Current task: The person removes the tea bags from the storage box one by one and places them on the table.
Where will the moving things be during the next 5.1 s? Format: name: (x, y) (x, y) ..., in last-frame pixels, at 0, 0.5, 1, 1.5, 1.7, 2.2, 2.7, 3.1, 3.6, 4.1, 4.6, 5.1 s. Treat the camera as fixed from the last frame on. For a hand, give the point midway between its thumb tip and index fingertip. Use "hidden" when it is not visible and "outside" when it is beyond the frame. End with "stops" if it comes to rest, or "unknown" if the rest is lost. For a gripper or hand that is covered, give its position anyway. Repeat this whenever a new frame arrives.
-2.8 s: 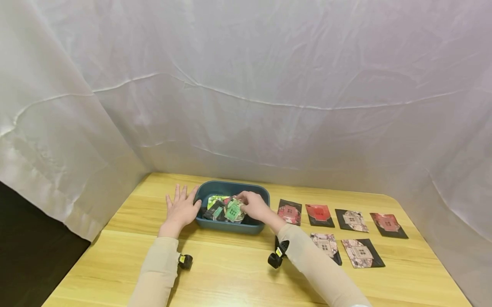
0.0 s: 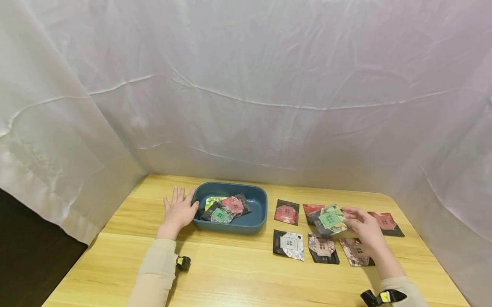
black tea bag with green label and yellow-green pattern: (329, 220) (360, 232) (384, 242) (397, 249) (398, 251) (401, 254) stops
right hand: (344, 212) (376, 228) (402, 238) (415, 245) unknown

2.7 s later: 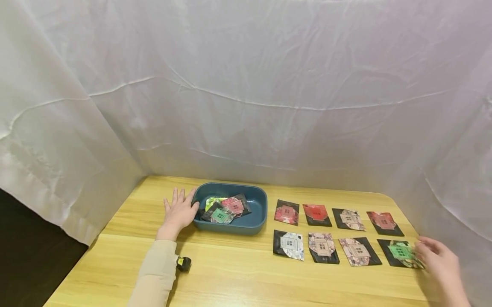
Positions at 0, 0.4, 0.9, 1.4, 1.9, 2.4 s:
right hand: (416, 238) (389, 232) (346, 216) (308, 198) (272, 193) (241, 199)

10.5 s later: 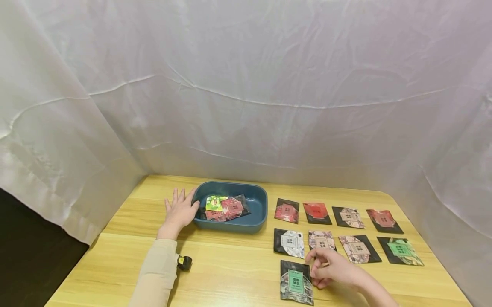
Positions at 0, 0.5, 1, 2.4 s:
right hand: (309, 268) (298, 245) (277, 223) (243, 196)

